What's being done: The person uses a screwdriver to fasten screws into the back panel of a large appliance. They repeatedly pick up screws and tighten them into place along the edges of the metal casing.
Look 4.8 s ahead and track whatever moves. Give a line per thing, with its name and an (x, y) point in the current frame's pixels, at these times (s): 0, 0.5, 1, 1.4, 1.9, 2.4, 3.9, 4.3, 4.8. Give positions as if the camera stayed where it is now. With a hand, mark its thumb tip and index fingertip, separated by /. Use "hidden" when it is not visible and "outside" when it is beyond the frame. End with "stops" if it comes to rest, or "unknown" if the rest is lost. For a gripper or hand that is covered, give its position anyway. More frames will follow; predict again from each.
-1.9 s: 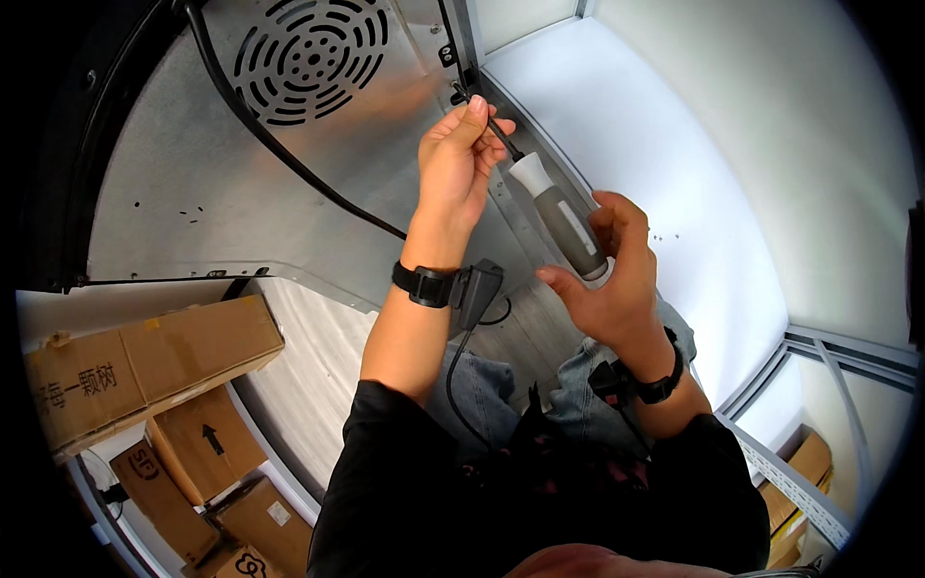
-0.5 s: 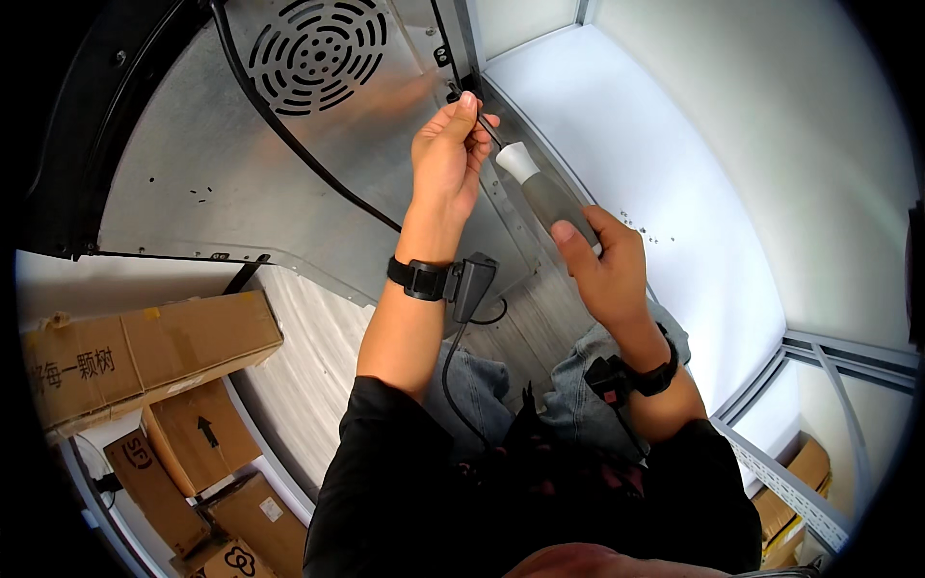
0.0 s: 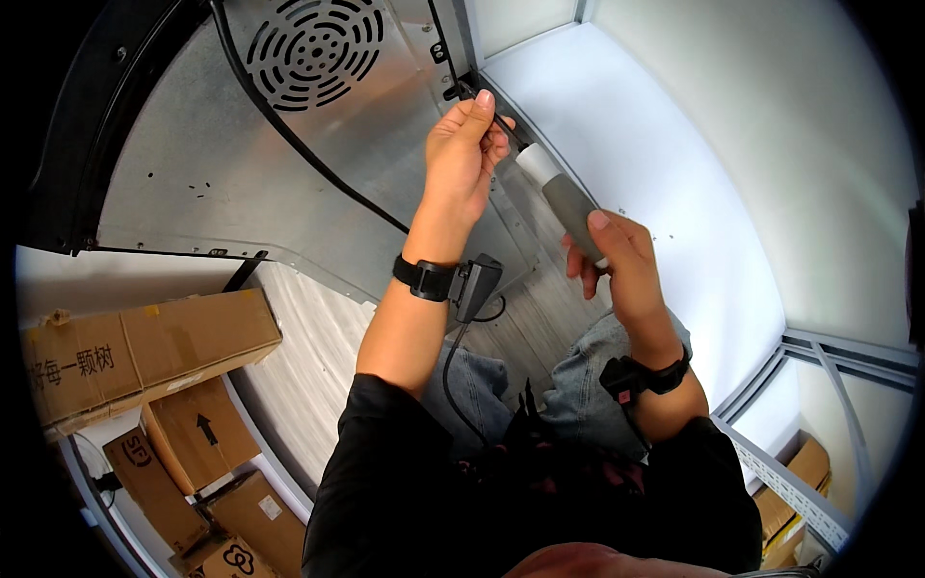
gray and white screwdriver: (538, 163) (659, 183) (663, 258) (662, 267) (646, 262) (625, 237) (347, 318) (342, 315) (323, 323)
small metal screw: hidden hidden hidden (622, 227) (600, 206) (557, 203) (286, 231) (287, 230) (265, 244)
left hand: (481, 92)/(491, 110) (614, 132)/(616, 136) (613, 228)/(614, 219) (619, 229)/(618, 224) (593, 206)/(598, 206) (549, 202)/(557, 200) (285, 242)/(297, 233) (285, 240)/(294, 232) (283, 250)/(302, 247)
right hand: (592, 211)/(565, 235) (675, 213)/(673, 209) (666, 273)/(663, 268) (664, 284)/(663, 276) (653, 280)/(655, 262) (638, 254)/(636, 232) (357, 363)/(373, 339) (350, 361)/(367, 338) (328, 375)/(348, 352)

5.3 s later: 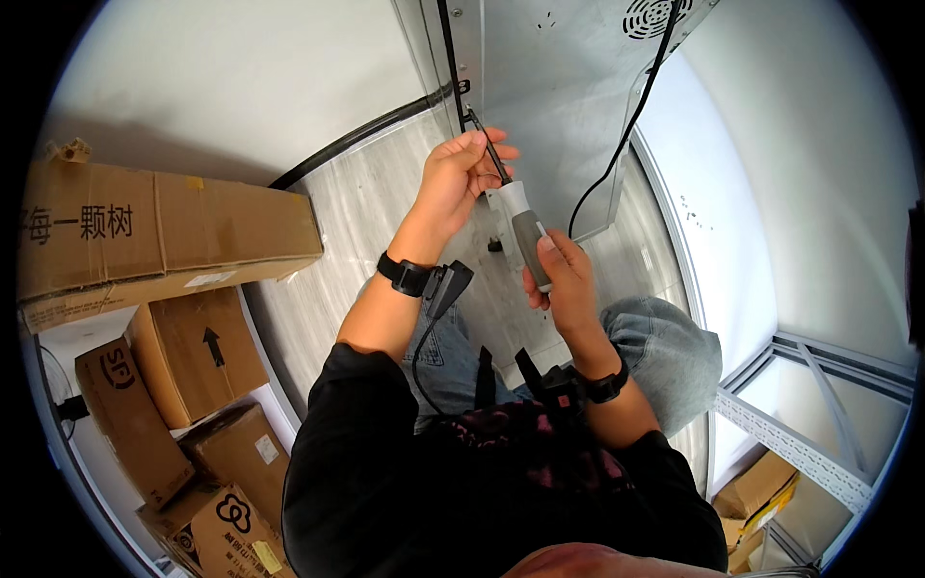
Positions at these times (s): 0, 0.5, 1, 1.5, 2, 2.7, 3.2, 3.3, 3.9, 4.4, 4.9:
left hand: (481, 128)/(502, 137) (481, 132)/(502, 140) (481, 128)/(501, 140) (485, 127)/(502, 139) (480, 132)/(498, 140) (475, 134)/(487, 145) (485, 126)/(483, 151) (483, 128)/(484, 147) (476, 124)/(488, 112) stops
right hand: (532, 248)/(526, 252) (535, 244)/(540, 239) (515, 251)/(526, 229) (536, 235)/(534, 230) (535, 236)/(540, 225) (524, 245)/(519, 235) (558, 228)/(517, 237) (560, 228)/(516, 240) (567, 231)/(519, 256) (572, 234)/(526, 267) (527, 242)/(542, 231)

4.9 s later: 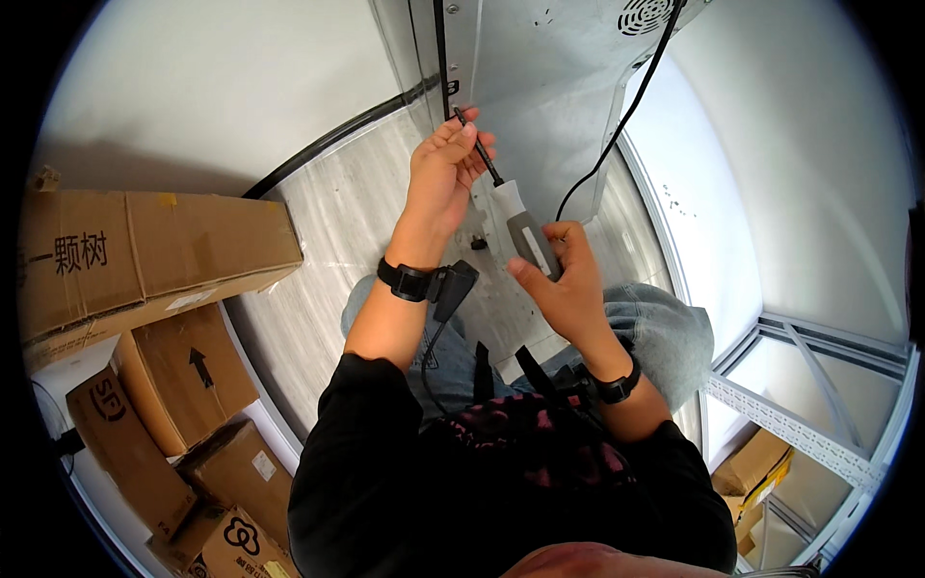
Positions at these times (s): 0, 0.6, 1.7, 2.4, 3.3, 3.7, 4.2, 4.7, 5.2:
gray and white screwdriver: (507, 198) (532, 214) (711, 206) (690, 230) (666, 200) (662, 193) (674, 185) (682, 155) (635, 177)
small metal screw: hidden hidden hidden (656, 177) (630, 162) (620, 159) (621, 152) (618, 146) (587, 132)
left hand: (468, 125)/(477, 114) (470, 125)/(481, 109) (668, 177)/(667, 169) (654, 176)/(655, 177) (625, 160)/(631, 161) (615, 158)/(622, 157) (617, 150)/(624, 151) (616, 147)/(622, 147) (584, 131)/(586, 130)
right hand: (526, 248)/(539, 234) (579, 250)/(538, 280) (723, 220)/(712, 218) (700, 242)/(695, 237) (681, 209)/(675, 203) (678, 203)/(672, 196) (688, 197)/(688, 185) (702, 160)/(703, 155) (646, 191)/(645, 191)

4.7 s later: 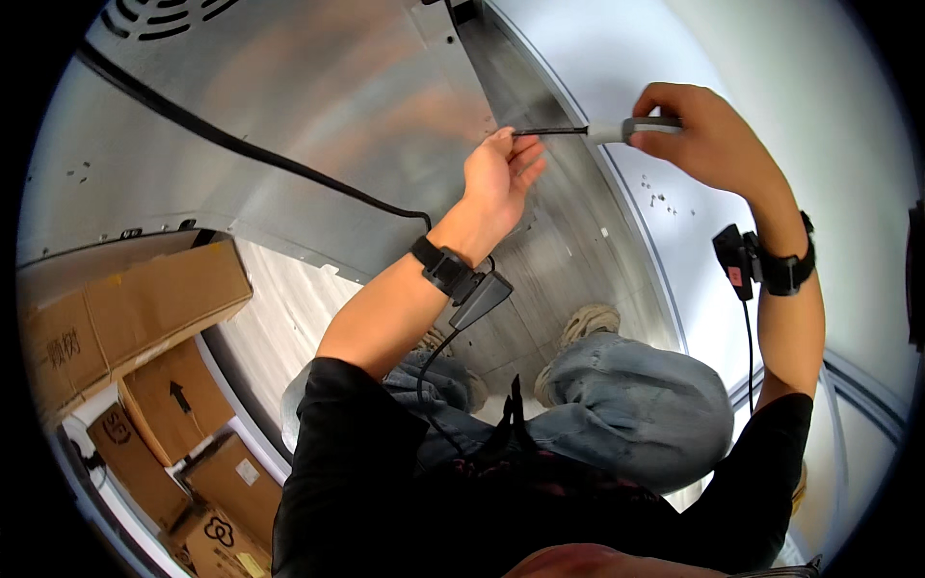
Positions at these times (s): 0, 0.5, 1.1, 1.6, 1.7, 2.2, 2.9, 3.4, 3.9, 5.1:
gray and white screwdriver: (604, 131) (548, 175) (507, 197) (503, 199) (504, 198) (501, 195) (506, 188) stops
small metal screw: (510, 133) (480, 116) (477, 120) (472, 131) (474, 133) (470, 128) stops
left hand: (507, 135)/(519, 133) (474, 117)/(480, 113) (471, 118)/(475, 118) (468, 127)/(473, 128) (468, 128)/(473, 131) (466, 128)/(465, 131) (470, 128)/(465, 133) (468, 128)/(466, 130) (468, 128)/(466, 132) (482, 131)/(492, 141)
right hand: (644, 137)/(651, 124) (564, 198)/(571, 193) (514, 222)/(517, 217) (510, 223)/(514, 220) (509, 224)/(514, 221) (506, 218)/(510, 216) (510, 214)/(520, 207) (519, 215)/(531, 206) (515, 209)/(519, 212) (537, 190)/(528, 200)

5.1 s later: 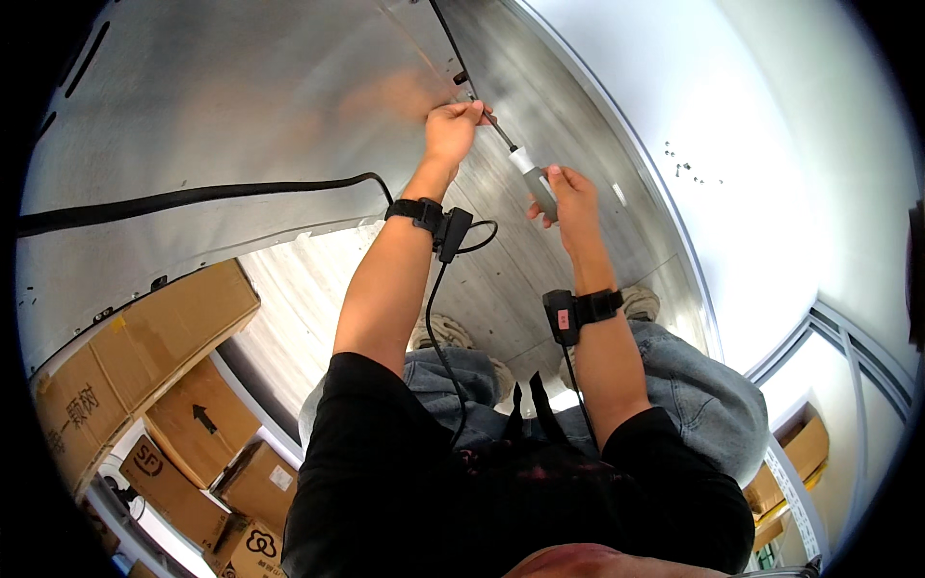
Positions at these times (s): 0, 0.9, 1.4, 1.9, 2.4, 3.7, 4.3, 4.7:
right hand: (550, 165)/(540, 176) (537, 187)/(551, 182) (539, 188)/(552, 181) (536, 187)/(550, 181) (537, 183)/(546, 178) (531, 176)/(541, 181) stops

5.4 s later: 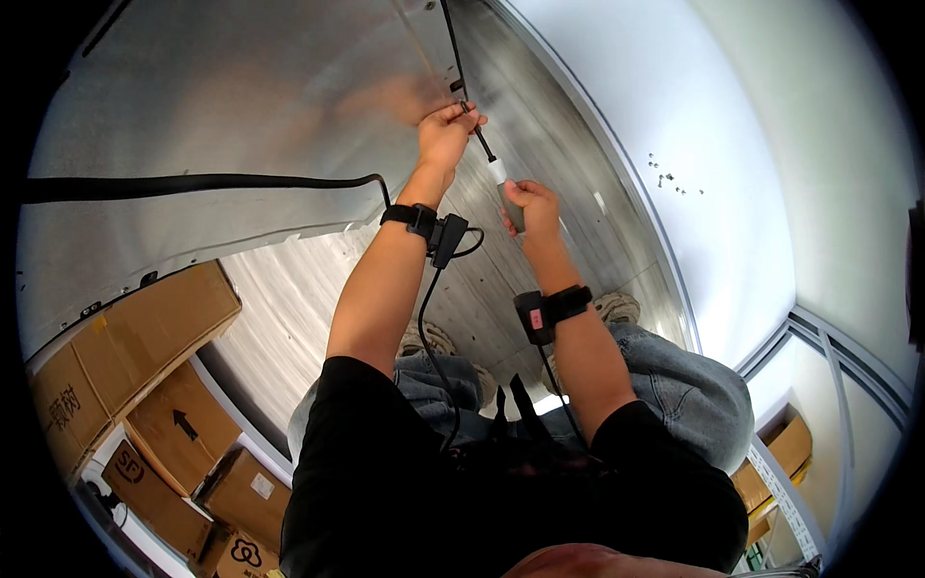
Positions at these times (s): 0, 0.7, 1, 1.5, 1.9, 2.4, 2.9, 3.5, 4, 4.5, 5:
gray and white screwdriver: (497, 171) (497, 169) (511, 181) (632, 64) (749, 157) (724, 205) (674, 170) (655, 145) (644, 96) (552, 148) (544, 143)
small metal screw: hidden hidden hidden hidden hidden hidden (583, 95) (534, 83) (474, 34) (445, 27) (451, 13)
left hand: (474, 110)/(478, 106) (476, 109)/(479, 105) (475, 110)/(477, 104) (551, 122)/(550, 114) (635, 153)/(642, 143) (632, 153)/(635, 151) (571, 94)/(583, 95) (520, 78)/(535, 81) (459, 33)/(478, 31) (437, 31)/(460, 28) (445, 19)/(465, 13)
right hand: (503, 181)/(504, 193) (515, 175)/(499, 196) (528, 182)/(516, 202) (645, 79)/(652, 107) (764, 173)/(760, 193) (733, 222)/(728, 227) (688, 193)/(688, 185) (675, 175)/(681, 158) (698, 162)/(719, 102) (565, 212)/(602, 176) (547, 210)/(585, 175)

